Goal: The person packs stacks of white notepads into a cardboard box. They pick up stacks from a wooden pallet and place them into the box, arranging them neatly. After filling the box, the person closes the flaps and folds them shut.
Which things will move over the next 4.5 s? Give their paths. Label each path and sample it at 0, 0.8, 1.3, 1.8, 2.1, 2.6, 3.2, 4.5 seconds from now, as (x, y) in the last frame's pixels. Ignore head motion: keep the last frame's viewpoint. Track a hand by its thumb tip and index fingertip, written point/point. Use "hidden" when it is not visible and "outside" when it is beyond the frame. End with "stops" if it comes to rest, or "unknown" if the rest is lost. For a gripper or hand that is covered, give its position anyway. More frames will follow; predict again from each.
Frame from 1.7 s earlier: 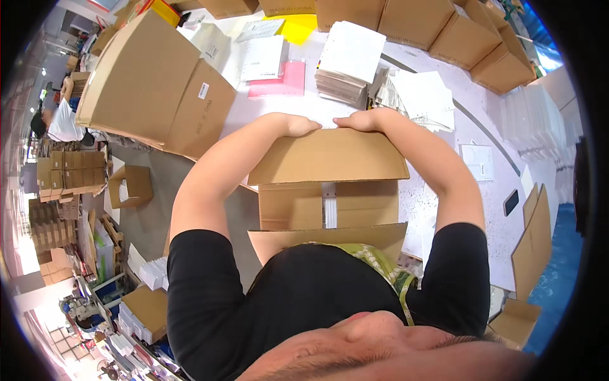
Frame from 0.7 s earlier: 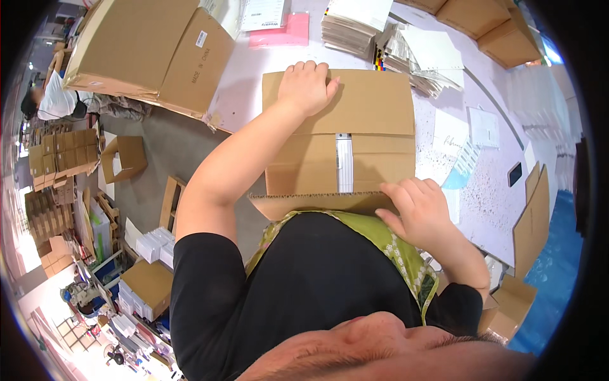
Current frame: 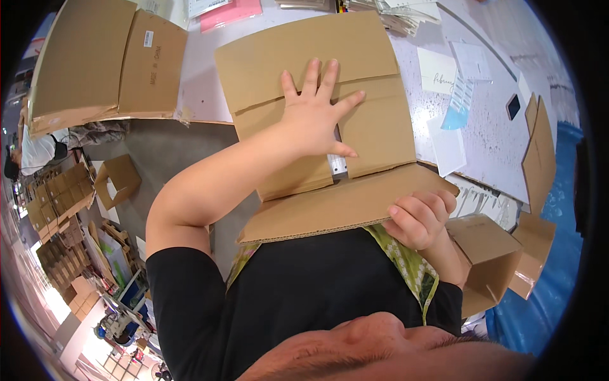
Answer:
brown cardboard box of notepads: (325, 124) (320, 115) (308, 109) (311, 101) (311, 100) (318, 109) (324, 105) (314, 103)
left hand: (347, 154)/(361, 97) (353, 151)/(367, 102) (322, 105)/(344, 70) (330, 120)/(330, 62) (326, 108)/(317, 59) (313, 85)/(309, 57) (305, 78)/(297, 52) (290, 32)/(266, 16)
right hand: (386, 217)/(393, 211) (355, 200)/(356, 201) (328, 171)/(336, 143) (336, 149)/(336, 120) (334, 143)/(334, 116) (335, 142)/(340, 116) (334, 112)/(343, 89) (286, 131)/(293, 112)

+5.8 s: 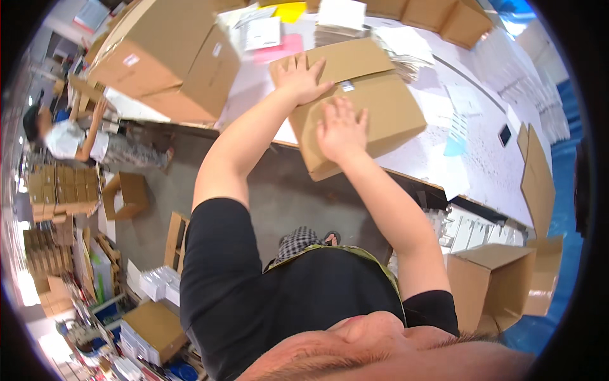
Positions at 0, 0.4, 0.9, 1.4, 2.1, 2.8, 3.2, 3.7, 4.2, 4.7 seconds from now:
left hand: (330, 83)/(318, 59) (330, 101)/(333, 77) (331, 108)/(333, 84) (333, 106)/(336, 84) (334, 102)/(342, 84) (310, 50)/(302, 65) (309, 54)/(302, 65) (306, 61)/(301, 54) (310, 61)/(303, 54) (287, 53)/(295, 53)
right hand: (324, 122)/(329, 104) (336, 127)/(341, 111) (386, 103)/(395, 79) (324, 51)/(333, 52) (320, 51)/(333, 57) (357, 48)/(368, 57) (362, 50)/(371, 58) (445, 74)/(437, 74) (414, 82)/(400, 83) (385, 50)/(381, 52)

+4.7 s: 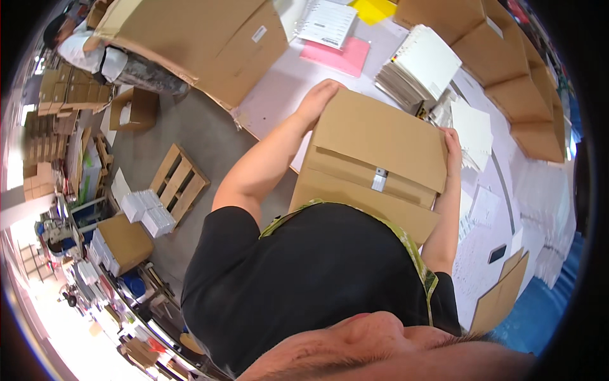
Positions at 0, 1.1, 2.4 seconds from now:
brown cardboard box of notepads: (373, 170) (375, 170) (349, 154)
left hand: (336, 85)/(346, 87) (333, 140)/(345, 123) (297, 145)/(306, 116)
right hand: (446, 133)/(440, 131) (374, 191)/(386, 157) (407, 230)/(420, 215)

